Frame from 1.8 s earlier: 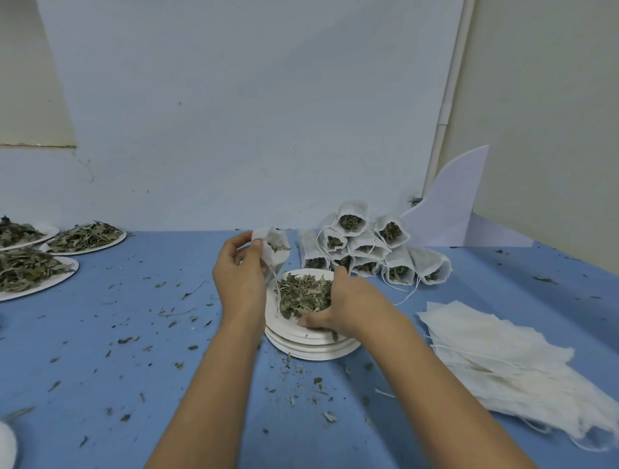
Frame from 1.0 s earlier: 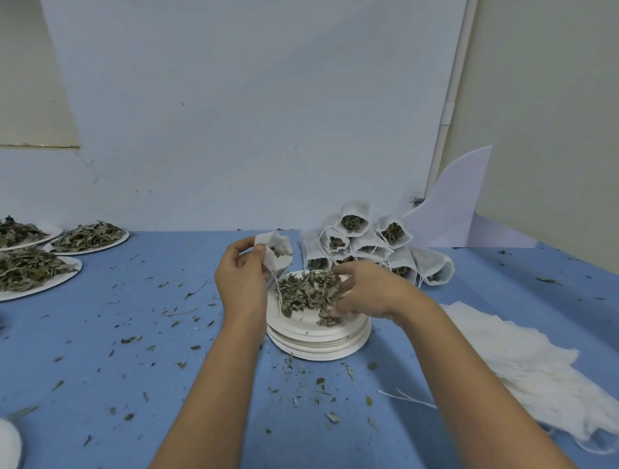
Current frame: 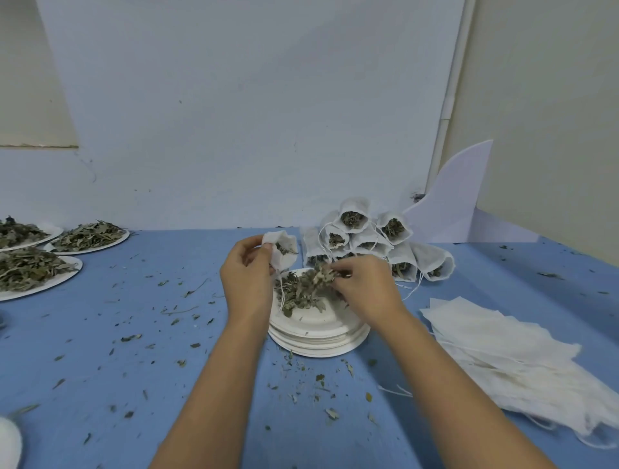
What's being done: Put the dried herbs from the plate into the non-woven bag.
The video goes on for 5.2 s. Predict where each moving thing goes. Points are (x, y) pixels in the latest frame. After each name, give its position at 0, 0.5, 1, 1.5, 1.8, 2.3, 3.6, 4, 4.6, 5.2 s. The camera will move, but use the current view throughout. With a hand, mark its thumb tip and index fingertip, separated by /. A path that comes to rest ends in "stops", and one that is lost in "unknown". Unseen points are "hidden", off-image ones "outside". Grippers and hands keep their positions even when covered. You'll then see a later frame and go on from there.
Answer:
white non-woven drawstring bag: (280, 250) (299, 252) (294, 262) (290, 257) (292, 252) (299, 251) (313, 253) (321, 255) (308, 255) (310, 258)
bunch of dried herbs: (309, 285) (309, 274) (318, 278) (306, 276) (308, 276) (310, 280) (318, 279) (328, 274) (313, 278) (310, 268)
left hand: (265, 239)/(268, 234) (289, 246)/(294, 239) (328, 263)/(319, 253) (298, 257)/(299, 250) (297, 251)/(302, 246) (307, 253)/(301, 247) (311, 258)/(303, 259) (341, 283)/(320, 265) (302, 262)/(293, 266) (302, 270)/(298, 261)
right hand: (334, 276)/(324, 264) (314, 274)/(308, 260) (323, 273)/(313, 258) (311, 274)/(308, 251) (307, 263)/(307, 254) (307, 265)/(317, 248) (335, 261)/(327, 259) (338, 264)/(332, 267) (328, 260)/(326, 265) (327, 260)/(324, 261)

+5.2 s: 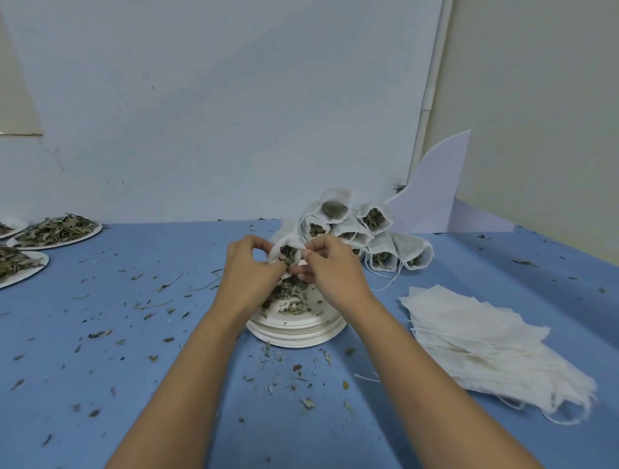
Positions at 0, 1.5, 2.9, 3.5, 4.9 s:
white non-woven drawstring bag: (287, 248) (221, 234) (236, 245) (252, 245) (254, 255)
bunch of dried herbs: (288, 258) (223, 232) (236, 242) (252, 244) hidden
left hand: (280, 260)/(275, 251) (191, 227)/(189, 224) (207, 240)/(207, 234) (229, 235)/(228, 233) (314, 280)/(312, 255)
right hand: (305, 250)/(302, 250) (240, 289)/(245, 256) (258, 281)/(279, 272) (296, 278)/(287, 271) (304, 264)/(299, 254)

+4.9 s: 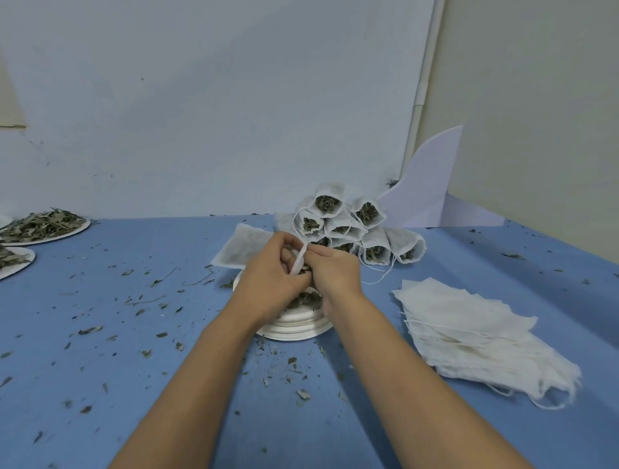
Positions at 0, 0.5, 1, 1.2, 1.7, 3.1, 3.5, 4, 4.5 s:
white non-woven drawstring bag: (248, 249) (230, 259) (277, 245) (276, 248) (266, 253) (252, 227) (244, 239) (231, 239) (229, 237)
bunch of dried herbs: hidden hidden hidden hidden (270, 263) (263, 261) (250, 248) (238, 246) (235, 245)
left hand: (308, 274)/(307, 249) (289, 254)/(279, 245) (290, 246)/(279, 243) (291, 249)/(280, 244) (254, 252)/(254, 250) (238, 258)/(240, 256) (231, 239)/(225, 248) (219, 239)/(211, 246) (217, 238)/(209, 244)
right hand: (298, 258)/(293, 248) (296, 243)/(302, 239) (295, 247)/(289, 240) (294, 244)/(291, 243) (289, 254)/(291, 259) (277, 259)/(274, 266) (284, 305)/(294, 286) (273, 245)/(281, 230) (263, 278)/(257, 268)

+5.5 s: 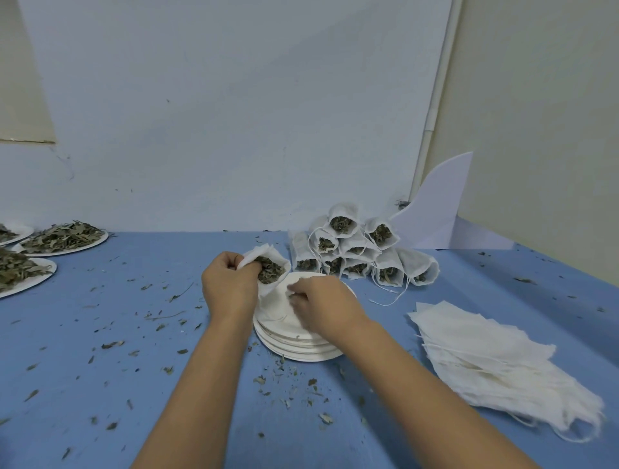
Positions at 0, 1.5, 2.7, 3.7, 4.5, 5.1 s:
white non-woven drawstring bag: (265, 264) (272, 261) (240, 275) (270, 263) (276, 264) (274, 251)
bunch of dried herbs: (268, 270) (274, 263) hidden (274, 269) (280, 269) (277, 251)
left hand: (255, 263)/(245, 268) (258, 256)/(251, 255) (294, 272)/(281, 273) (264, 261)/(255, 267) (268, 260)/(261, 263) (270, 255)/(261, 244)
right hand: (298, 292)/(291, 294) (310, 302)/(310, 317) (296, 271)/(288, 277) (311, 288)/(306, 288) (310, 281)/(296, 281) (292, 242)/(288, 229)

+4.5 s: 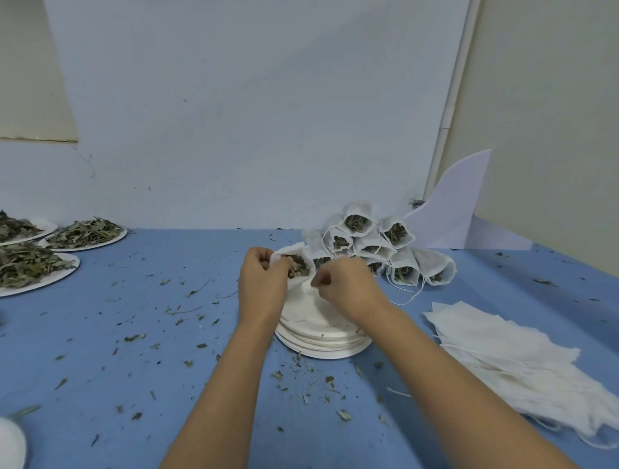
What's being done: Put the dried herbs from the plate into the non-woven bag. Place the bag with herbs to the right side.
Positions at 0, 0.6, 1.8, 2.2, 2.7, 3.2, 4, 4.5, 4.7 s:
white non-woven drawstring bag: (294, 261) (292, 248) (332, 243) (392, 174) (375, 215) (387, 218) stops
white non-woven drawstring bag: (503, 338) (503, 338) (503, 338) (503, 338) (503, 338) (495, 318) (514, 229) (328, 252) (321, 252)
bunch of dried herbs: (298, 266) (295, 248) (333, 241) (394, 174) (377, 221) (389, 224) stops
left hand: (284, 257)/(278, 260) (287, 253)/(278, 241) (310, 232)/(325, 225) (355, 180)/(363, 163) (324, 213)/(341, 201) (361, 233)/(383, 224) (446, 300)/(419, 268) (272, 237)/(275, 228) (287, 266)/(292, 257)
right hand: (325, 279)/(312, 278) (309, 239)/(306, 227) (349, 248)/(320, 238) (415, 190)/(397, 160) (395, 224)/(378, 209) (437, 278)/(439, 279) (438, 217)/(432, 214) (325, 228)/(323, 225) (307, 245)/(303, 228)

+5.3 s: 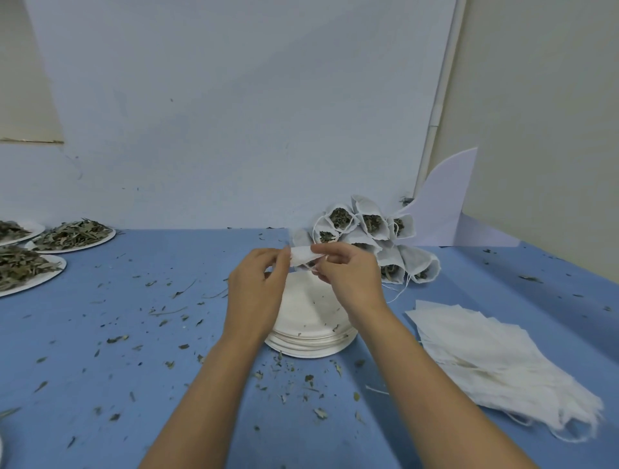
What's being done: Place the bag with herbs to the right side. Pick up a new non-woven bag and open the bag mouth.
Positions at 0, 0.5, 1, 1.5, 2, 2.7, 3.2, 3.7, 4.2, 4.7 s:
white non-woven drawstring bag: (303, 257) (300, 263) (304, 272) (306, 270) (295, 260) (297, 251) (300, 255) (278, 265) (193, 229) (119, 226)
left hand: (285, 247)/(295, 255) (286, 253)/(286, 250) (292, 272)/(293, 262) (294, 269)/(292, 265) (279, 253)/(286, 257) (281, 253)/(281, 269) (303, 267)/(299, 250) (272, 268)/(274, 263) (220, 239)/(220, 239) (66, 289)/(51, 288)
right hand: (318, 262)/(311, 247) (310, 253)/(310, 239) (315, 266)/(311, 265) (325, 260)/(321, 261) (308, 260)/(316, 264) (301, 263)/(311, 247) (314, 274)/(302, 216) (300, 264)/(303, 227) (250, 248)/(243, 242) (210, 249)/(193, 236)

